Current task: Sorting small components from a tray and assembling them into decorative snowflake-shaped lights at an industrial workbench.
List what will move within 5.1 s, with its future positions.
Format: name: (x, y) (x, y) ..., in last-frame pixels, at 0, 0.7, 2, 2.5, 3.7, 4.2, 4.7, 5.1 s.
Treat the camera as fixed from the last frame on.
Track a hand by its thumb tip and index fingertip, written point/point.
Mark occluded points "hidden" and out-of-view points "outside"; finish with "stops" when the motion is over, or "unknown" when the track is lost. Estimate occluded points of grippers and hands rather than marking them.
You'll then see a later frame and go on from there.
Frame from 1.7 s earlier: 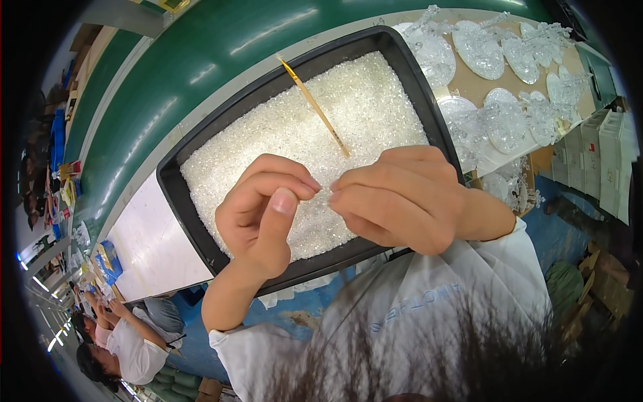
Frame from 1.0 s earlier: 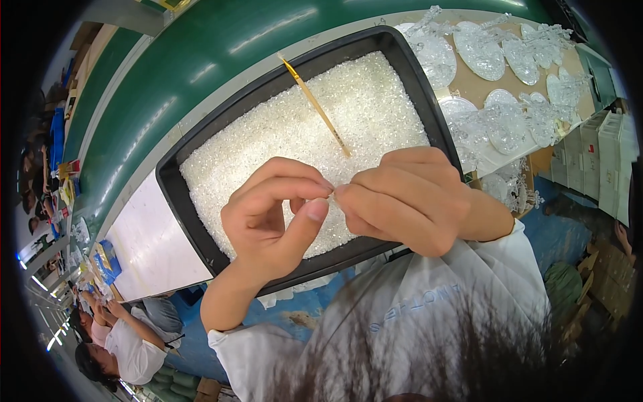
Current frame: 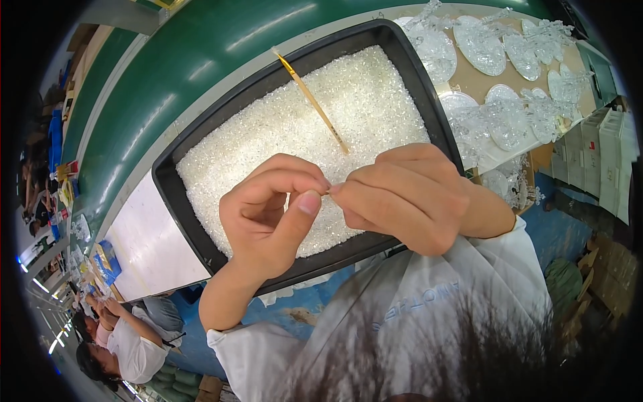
left hand: (314, 197)/(320, 190) (315, 195)/(319, 195) (314, 198)/(318, 199) (314, 200)/(317, 201) (316, 204)/(321, 207) (315, 203)/(319, 206) stops
right hand: (347, 199)/(349, 182) (349, 200)/(350, 186) (358, 209)/(349, 197) (356, 208)/(348, 200) (355, 208)/(350, 202) (355, 205)/(347, 199) stops

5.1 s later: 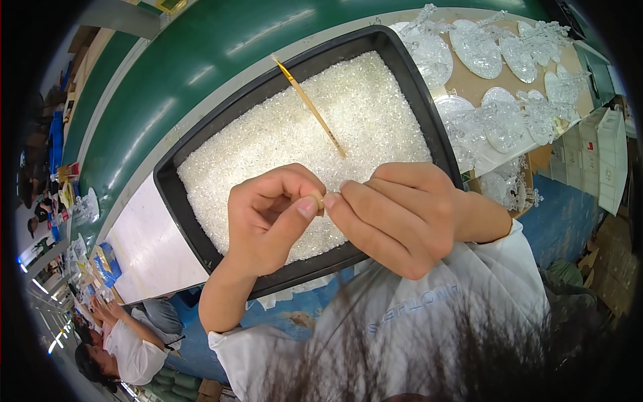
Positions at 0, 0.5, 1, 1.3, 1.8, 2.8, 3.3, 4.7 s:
left hand: (314, 200)/(317, 204) (308, 205)/(303, 211) (273, 169)/(267, 178) (295, 161)/(297, 179) (294, 178)/(299, 175) (307, 198)/(312, 184) (308, 209)/(315, 202) (312, 207)/(312, 199)
right hand: (353, 207)/(346, 195) (349, 192)/(341, 179) (300, 193)/(328, 183) (319, 183)/(346, 174) (319, 188)/(336, 177) (338, 187)/(331, 175) (344, 209)/(342, 207) (340, 207)/(336, 203)

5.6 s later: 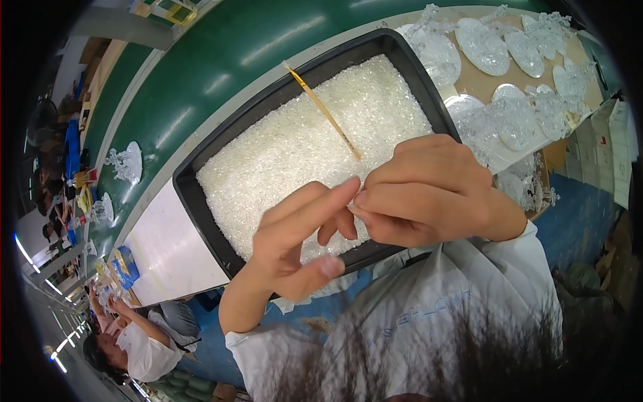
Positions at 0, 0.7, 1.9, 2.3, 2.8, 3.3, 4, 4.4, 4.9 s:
clear snowflake ornament with round white base: (128, 164) (128, 164) (128, 164) (128, 164) (128, 164) (128, 164) (128, 164) (167, 105) (165, 92)
left hand: (347, 265)/(349, 174) (333, 339)/(334, 158) (255, 314)/(324, 156) (262, 316)/(326, 156) (275, 319)/(326, 154) (279, 328)/(345, 168) (283, 201)/(294, 203) (177, 72)/(146, 66) (147, 81)/(138, 74)
right hand: (365, 203)/(365, 196) (362, 213)/(366, 201) (357, 223)/(362, 200) (365, 225)/(367, 200) (368, 221)/(369, 198) (365, 216)/(365, 199) (350, 178)/(355, 176) (344, 116)/(345, 108) (330, 102)/(329, 99)

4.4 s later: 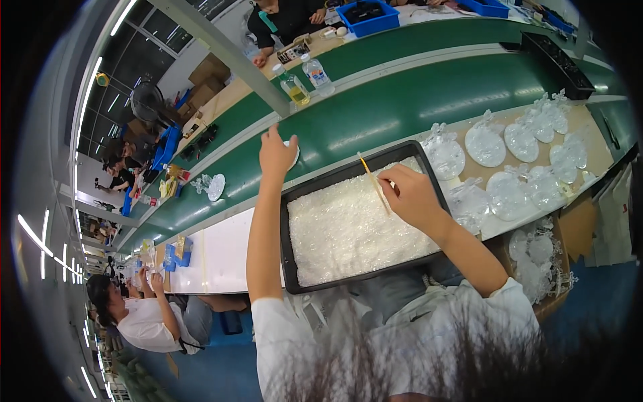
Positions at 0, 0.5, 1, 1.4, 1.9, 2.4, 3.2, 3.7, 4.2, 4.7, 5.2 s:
thin yellow-handled brush: (374, 183) (371, 182) (362, 175) (357, 171) (362, 161) (369, 149) (397, 143) (407, 149) (392, 162) (384, 170) (382, 179)
clear snowflake ornament with round white base: (288, 153) (284, 145) (309, 209) (319, 209) (342, 216) (357, 222) (372, 209) (329, 208) (330, 214) (342, 218) (349, 217)
left hand: (296, 136)/(278, 123) (273, 133)/(268, 125) (321, 216)/(317, 206) (320, 211)/(314, 201) (349, 223)/(346, 213) (366, 223)/(359, 212) (377, 208)/(368, 196) (323, 199)/(311, 193) (322, 205)/(307, 200) (334, 215)/(321, 214) (340, 216)/(329, 213)
right hand: (383, 183)/(383, 179) (380, 181)/(380, 180) (369, 190)/(377, 190) (368, 185)/(374, 186) (370, 178)/(375, 177) (375, 171)/(381, 173) (401, 167)/(406, 167) (410, 166)/(415, 166) (395, 178)/(400, 177) (389, 189)/(394, 186) (387, 199)/(393, 198)

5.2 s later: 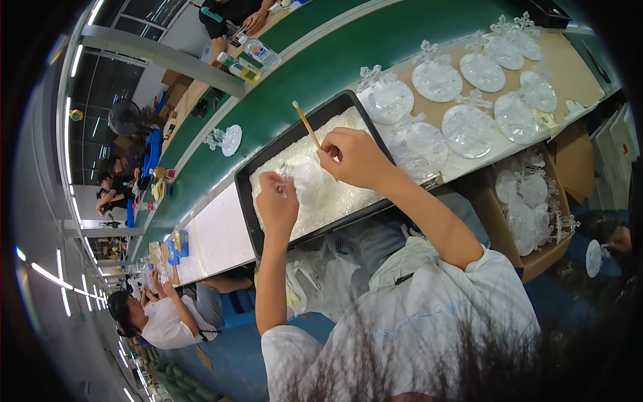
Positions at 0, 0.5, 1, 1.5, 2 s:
thin yellow-handled brush: (313, 137) (309, 144) (325, 150) stops
clear snowflake ornament with round white base: (299, 179) (276, 183) (284, 186) (275, 182) (287, 189)
left hand: (289, 180)/(277, 179) (284, 184)/(278, 183) (305, 205)/(304, 191) (302, 209)/(303, 195) (292, 207)/(286, 192)
right hand: (320, 154)/(328, 152) (320, 160)/(328, 157) (331, 163)/(336, 161) stops

